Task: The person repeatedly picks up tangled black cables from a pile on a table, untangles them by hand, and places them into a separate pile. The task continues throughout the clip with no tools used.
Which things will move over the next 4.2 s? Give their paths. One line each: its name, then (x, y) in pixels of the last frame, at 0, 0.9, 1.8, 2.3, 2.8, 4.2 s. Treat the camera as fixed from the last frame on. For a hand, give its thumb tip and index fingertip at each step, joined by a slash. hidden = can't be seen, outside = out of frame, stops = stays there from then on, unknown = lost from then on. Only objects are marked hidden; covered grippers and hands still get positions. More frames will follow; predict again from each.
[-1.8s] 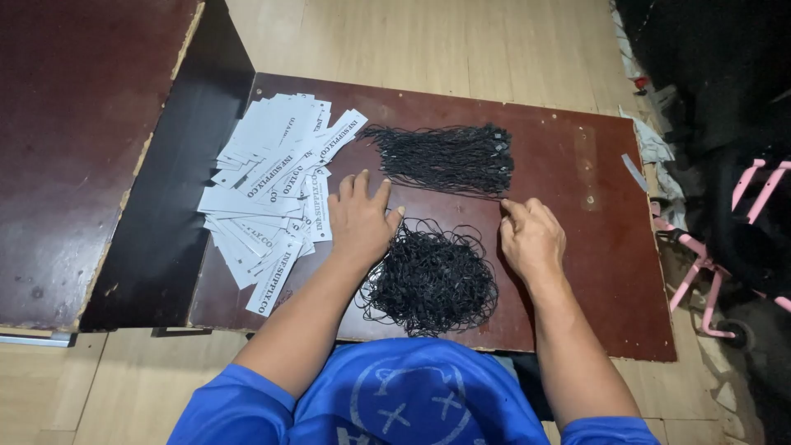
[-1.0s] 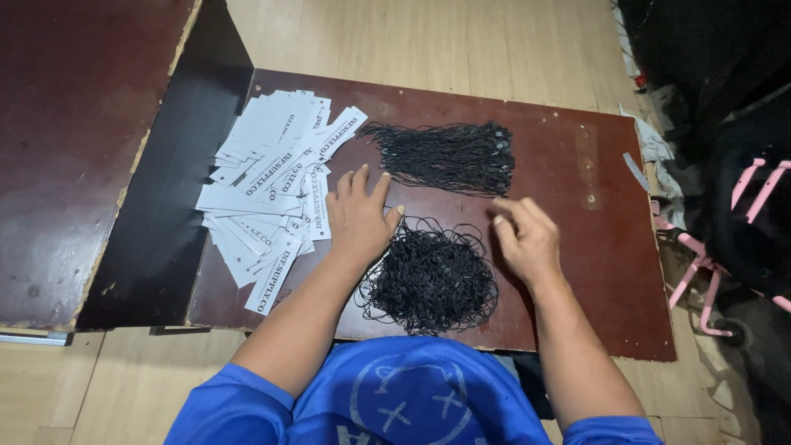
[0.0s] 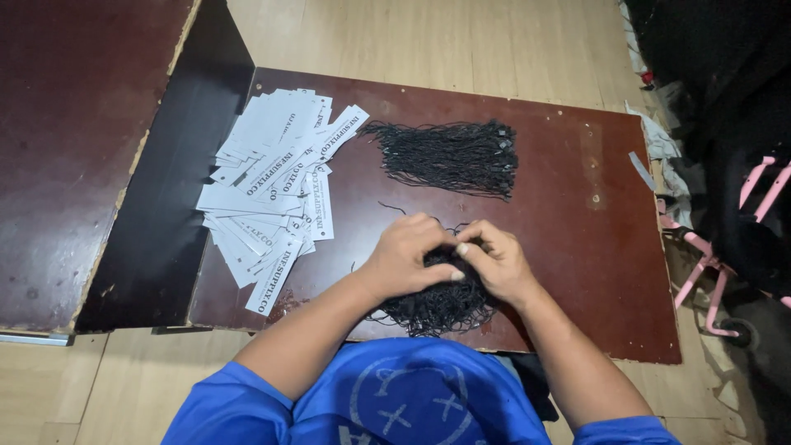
thin black cord: (452, 245) (454, 245) (447, 245) (450, 242) (467, 217) (471, 239)
left hand: (466, 273)/(459, 246) (449, 259)/(451, 236) (437, 245)/(427, 248) (458, 267)/(459, 236) (437, 231)/(441, 236) (462, 266)/(460, 266)
right hand: (461, 245)/(456, 241) (458, 243)/(461, 231) (460, 254)/(454, 246) (458, 243)/(456, 239) (511, 208)/(509, 204) (494, 226)/(494, 226)

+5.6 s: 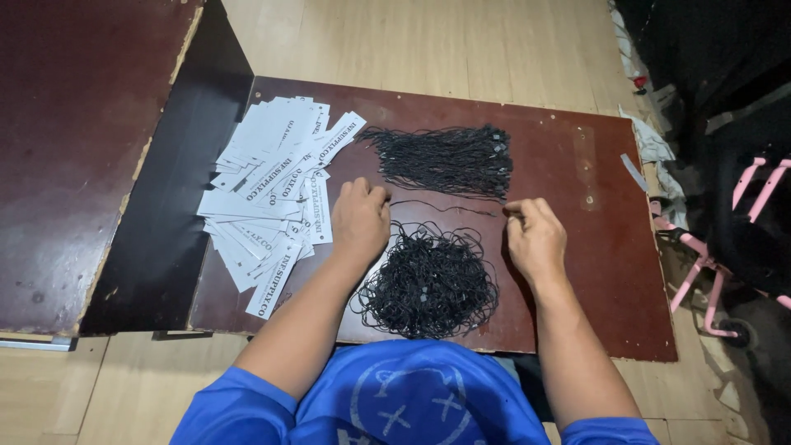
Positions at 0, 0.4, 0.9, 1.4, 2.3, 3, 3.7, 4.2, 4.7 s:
left hand: (384, 207)/(383, 206) (386, 219)/(385, 220) (386, 216)/(391, 199) (400, 214)/(394, 192) (402, 218)/(391, 187) (402, 218)/(392, 190) (403, 218)/(392, 191) (401, 218)/(389, 187) (417, 239)/(417, 234)
right hand: (513, 219)/(508, 211) (507, 223)/(495, 217) (513, 221)/(503, 216) (510, 221)/(505, 208) (502, 220)/(503, 204) (503, 222)/(502, 211) (502, 222)/(503, 205) (478, 221)/(472, 211) (465, 232)/(459, 226)

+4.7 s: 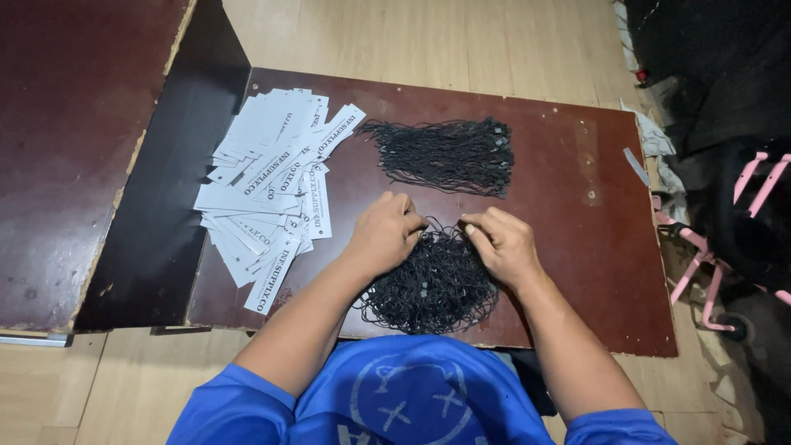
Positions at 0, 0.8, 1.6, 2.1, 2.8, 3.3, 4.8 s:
thin black cord: (442, 226) (442, 229) (444, 233) (443, 240) (446, 206) stops
left hand: (419, 234)/(419, 228) (418, 228)/(409, 230) (442, 243)/(453, 205) (443, 241)/(451, 211) (388, 193)/(383, 195) (391, 200)/(384, 200) (386, 210)/(397, 198)
right hand: (468, 226)/(462, 221) (467, 227)/(460, 221) (450, 244)/(447, 238) (448, 248)/(452, 248) (508, 206)/(507, 205) (504, 216)/(504, 209) (515, 219)/(506, 218)

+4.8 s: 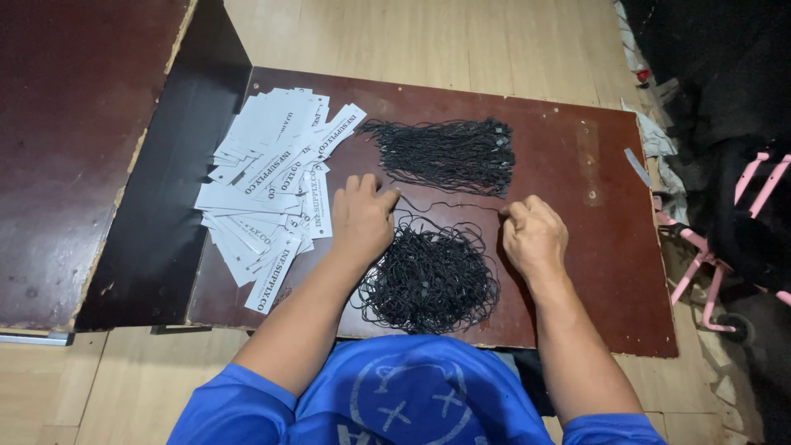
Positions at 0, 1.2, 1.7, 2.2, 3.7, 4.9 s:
left hand: (385, 209)/(396, 197) (402, 205)/(390, 177) (403, 206)/(390, 178) (400, 200)/(388, 169) (411, 242)/(410, 236) (432, 240)/(446, 218)
right hand: (514, 218)/(505, 217) (506, 214)/(505, 203) (505, 215)/(505, 203) (494, 216)/(486, 207) (470, 228)/(466, 226) (443, 244)/(446, 242)

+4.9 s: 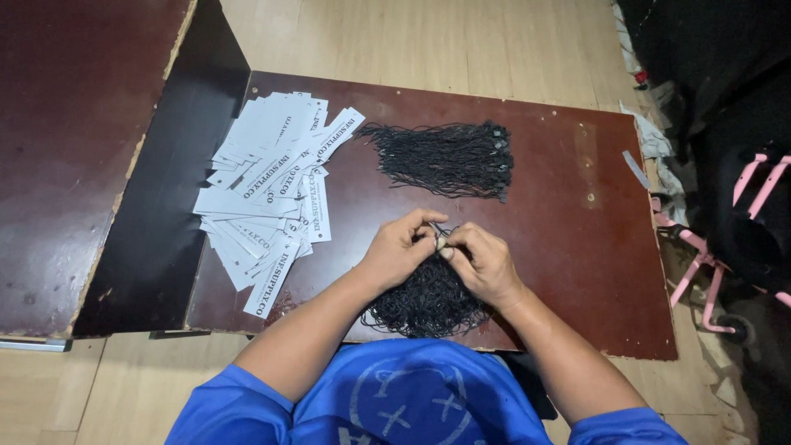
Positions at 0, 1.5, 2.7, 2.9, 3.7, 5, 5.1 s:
thin black cord: (441, 237) (463, 199) (440, 198) (442, 199) (447, 193) hidden hidden
left hand: (432, 242)/(445, 221) (440, 207)/(445, 210) (377, 201)/(378, 198) (382, 203)/(383, 200) (392, 205)/(388, 184) (444, 266)/(440, 260) (445, 263)/(438, 263)
right hand: (443, 247)/(446, 244) (509, 205)/(507, 199) (511, 217)/(499, 210) (509, 219)/(498, 214) (513, 217)/(505, 206) (455, 252)/(452, 250) (465, 240)/(463, 242)

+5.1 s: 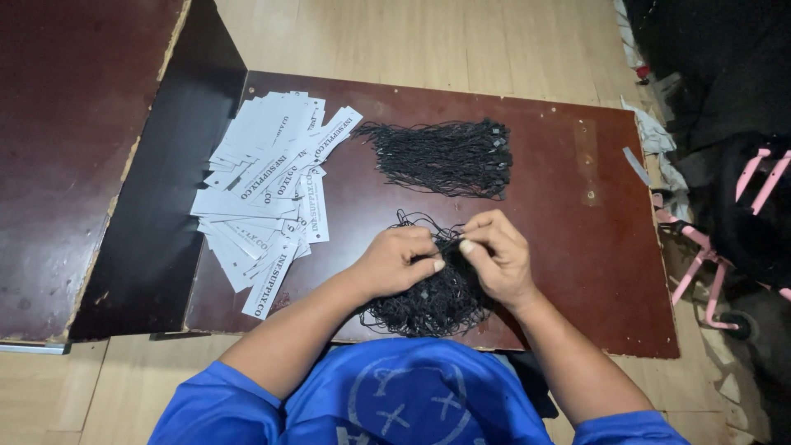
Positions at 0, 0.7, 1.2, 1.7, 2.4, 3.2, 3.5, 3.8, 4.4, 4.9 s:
thin black cord: (451, 242) (450, 198) (444, 202) (446, 202) (444, 194) hidden hidden hidden hidden hidden
thin black cord: hidden hidden hidden hidden hidden (424, 289) (422, 284) (456, 246) (442, 201) (441, 205)
left hand: (443, 262)/(436, 263) (388, 197)/(394, 204) (387, 203)/(383, 201) (380, 201)/(383, 200) (385, 204)/(383, 187) (394, 209)/(384, 173) (411, 212)/(417, 189) (450, 271)/(460, 244) (384, 197)/(377, 196) (385, 202)/(376, 204)
right hand: (464, 240)/(461, 241) (520, 207)/(522, 204) (505, 216)/(502, 207) (514, 219)/(502, 216) (513, 217)/(501, 208) (427, 284)/(426, 284) (421, 283)/(425, 289) (470, 242)/(466, 249) (501, 216)/(499, 210) (499, 218)/(496, 213)

